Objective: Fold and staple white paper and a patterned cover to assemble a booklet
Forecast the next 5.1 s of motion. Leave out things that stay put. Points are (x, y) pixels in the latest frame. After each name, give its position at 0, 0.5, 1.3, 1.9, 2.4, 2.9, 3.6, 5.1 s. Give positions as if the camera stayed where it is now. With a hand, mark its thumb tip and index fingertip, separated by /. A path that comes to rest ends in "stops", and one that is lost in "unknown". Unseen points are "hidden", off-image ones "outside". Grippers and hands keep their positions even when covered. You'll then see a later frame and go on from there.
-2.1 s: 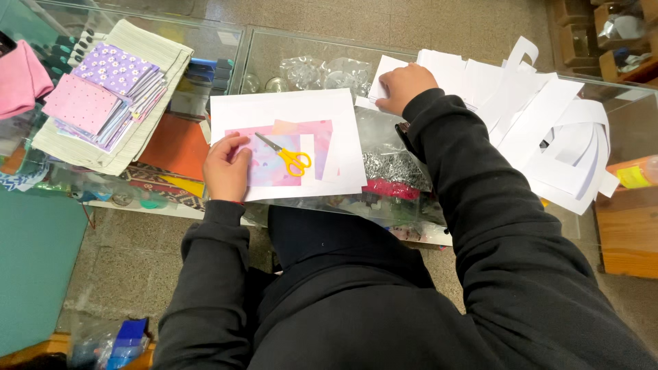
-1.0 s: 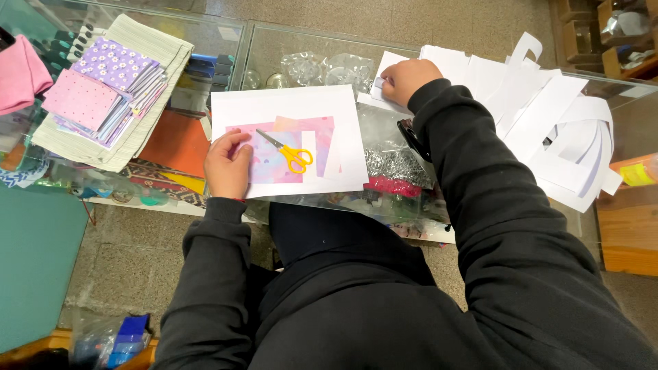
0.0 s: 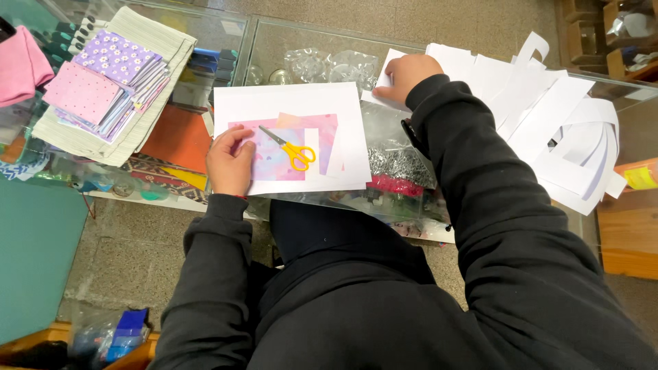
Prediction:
folded white paper sheets: hidden hidden hidden hidden (354, 110) (337, 159) (342, 158) (327, 157)
left hand: (247, 145)/(251, 134) (247, 146)/(252, 135) (248, 146)/(252, 135) (247, 146)/(251, 134) (235, 143)/(235, 131) (312, 168)/(308, 143) (317, 165)/(329, 153) (317, 168)/(319, 161)
right hand: (372, 91)/(392, 77) (382, 77)/(391, 80) (380, 80)/(392, 79) (400, 84)/(395, 81) (371, 102)/(366, 93) (353, 157)/(349, 145) (357, 158)/(352, 140) (384, 77)/(385, 78)

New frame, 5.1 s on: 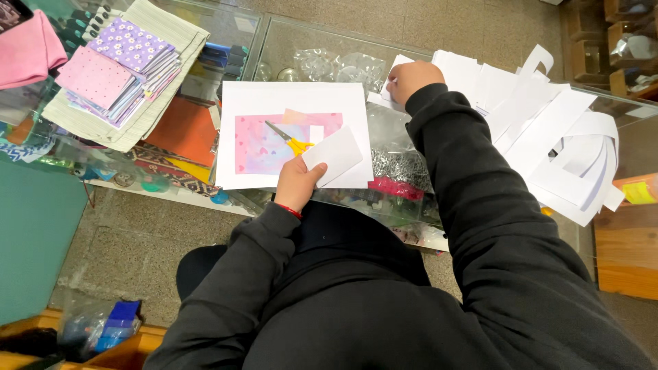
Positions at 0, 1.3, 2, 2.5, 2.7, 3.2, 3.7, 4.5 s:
small white paper sheets: hidden hidden hidden hidden hidden (401, 68) (345, 116) hidden
left hand: (323, 165)/(324, 159) (323, 165)/(320, 168) (323, 166)/(321, 168) (323, 166)/(321, 168) (323, 165)/(322, 168) (323, 166)/(321, 168) (313, 157)/(311, 151) (323, 155)/(324, 148)
right hand: (393, 81)/(394, 82) (391, 82)/(397, 87) (384, 89)/(395, 86) (393, 88)/(399, 90) (386, 92)/(398, 92) (401, 91)/(399, 91) (364, 112)/(353, 102) (364, 143)/(358, 136)

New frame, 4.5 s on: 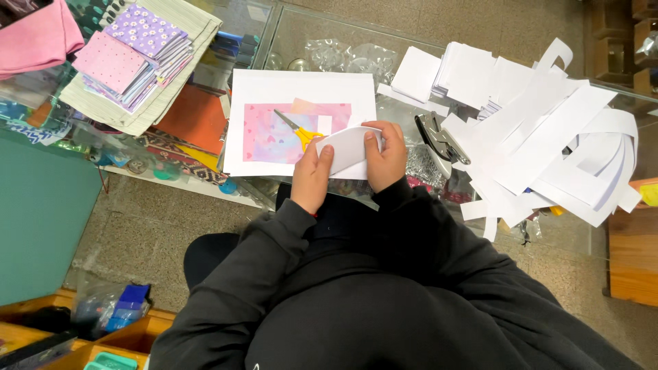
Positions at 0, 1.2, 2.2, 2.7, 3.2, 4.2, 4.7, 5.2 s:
folded white paper sheets: (347, 149) (357, 159) (333, 151) (346, 168) (354, 166) (335, 144) (325, 140) (307, 131)
black and grey stapler: (440, 142) (440, 142) (440, 142) (440, 142) (440, 142) (440, 142) (435, 137) (400, 130)
left hand: (329, 144)/(330, 137) (344, 170)/(358, 157) (338, 156)/(330, 137) (340, 170)/(350, 152) (349, 171)/(354, 163) (330, 156)/(330, 160) (322, 150)/(323, 155) (304, 143)/(306, 147)
right hand: (371, 134)/(365, 126) (373, 149)/(369, 138) (369, 147)/(360, 129) (319, 204)/(325, 149) (326, 201)/(329, 154) (382, 162)/(391, 129) (427, 153)/(454, 140) (404, 131)/(393, 139)

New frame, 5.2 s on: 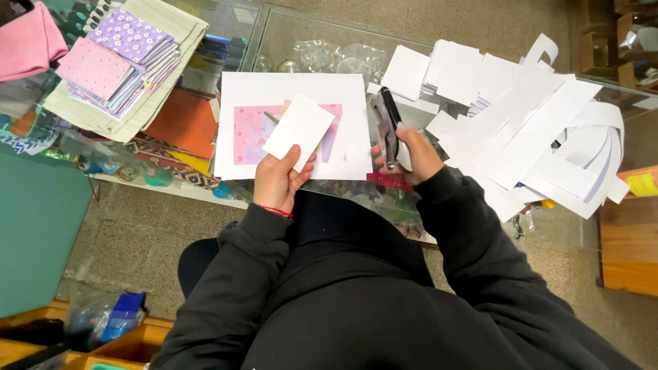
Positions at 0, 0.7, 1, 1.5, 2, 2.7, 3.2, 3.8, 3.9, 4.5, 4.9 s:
folded white paper sheets: (299, 132) (266, 121) (265, 119) (262, 117) (269, 109) (280, 107) (280, 104) (275, 98) (271, 100) (243, 102) (242, 107)
black and grey stapler: (392, 127) (312, 143) (306, 143) (301, 136) (308, 131) (314, 129) (314, 128) (314, 124) (310, 127) (306, 124) (317, 106)
left hand: (297, 144)/(299, 148) (263, 140)/(262, 142) (262, 137)/(260, 138) (260, 131)/(259, 133) (281, 131)/(270, 130) (348, 153)/(314, 118) (350, 151)/(310, 119) (290, 117)/(289, 130) (284, 115)/(284, 129) (266, 115)/(258, 118) (262, 119)/(249, 119)
right hand: (396, 129)/(386, 137) (310, 158)/(313, 137) (303, 154)/(307, 142) (297, 148)/(308, 140) (301, 139)/(314, 142) (307, 138)/(315, 144) (304, 138)/(314, 144) (301, 135)/(317, 141) (304, 137)/(318, 142) (298, 140)/(303, 123) (309, 121)/(314, 111)

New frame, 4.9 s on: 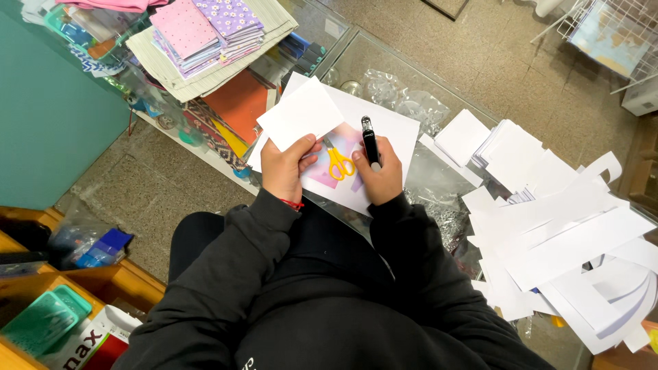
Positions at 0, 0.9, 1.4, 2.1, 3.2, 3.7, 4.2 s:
folded white paper sheets: (300, 116) (297, 119) (304, 125) (316, 128) (317, 131) (318, 130) (302, 119)
left hand: (315, 134)/(302, 129) (311, 136)/(297, 129) (317, 142)/(304, 134) (309, 140)/(306, 136) (319, 147)/(312, 138) (321, 152)/(318, 155) (308, 141)/(307, 147)
right hand: (355, 151)/(363, 142) (355, 150)/(362, 142) (362, 158)/(352, 146) (361, 163)/(347, 137) (362, 162)/(344, 141) (363, 163)/(347, 138) (361, 160)/(348, 145)

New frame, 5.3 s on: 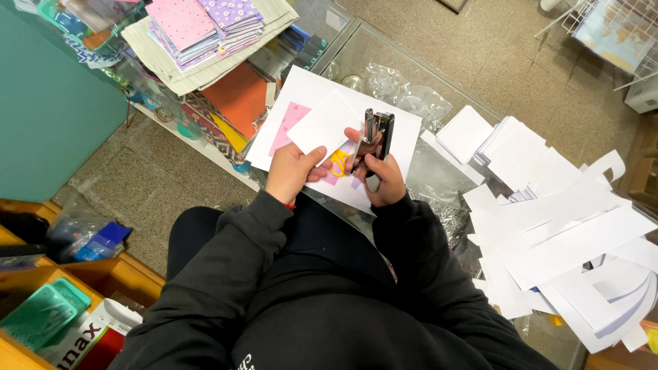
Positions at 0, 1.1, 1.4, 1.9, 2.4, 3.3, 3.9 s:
folded white paper sheets: (324, 125) (313, 119) stops
black and grey stapler: (375, 145) (371, 140) (372, 139) (382, 139) (396, 139) stops
left hand: (325, 148)/(324, 155) (314, 142)/(316, 149) stops
right hand: (368, 157)/(357, 131) (376, 149)/(357, 126) (374, 147)/(358, 129) (392, 136)/(371, 125) (408, 132)/(385, 113) (398, 138)/(379, 128) (401, 140)/(384, 127)

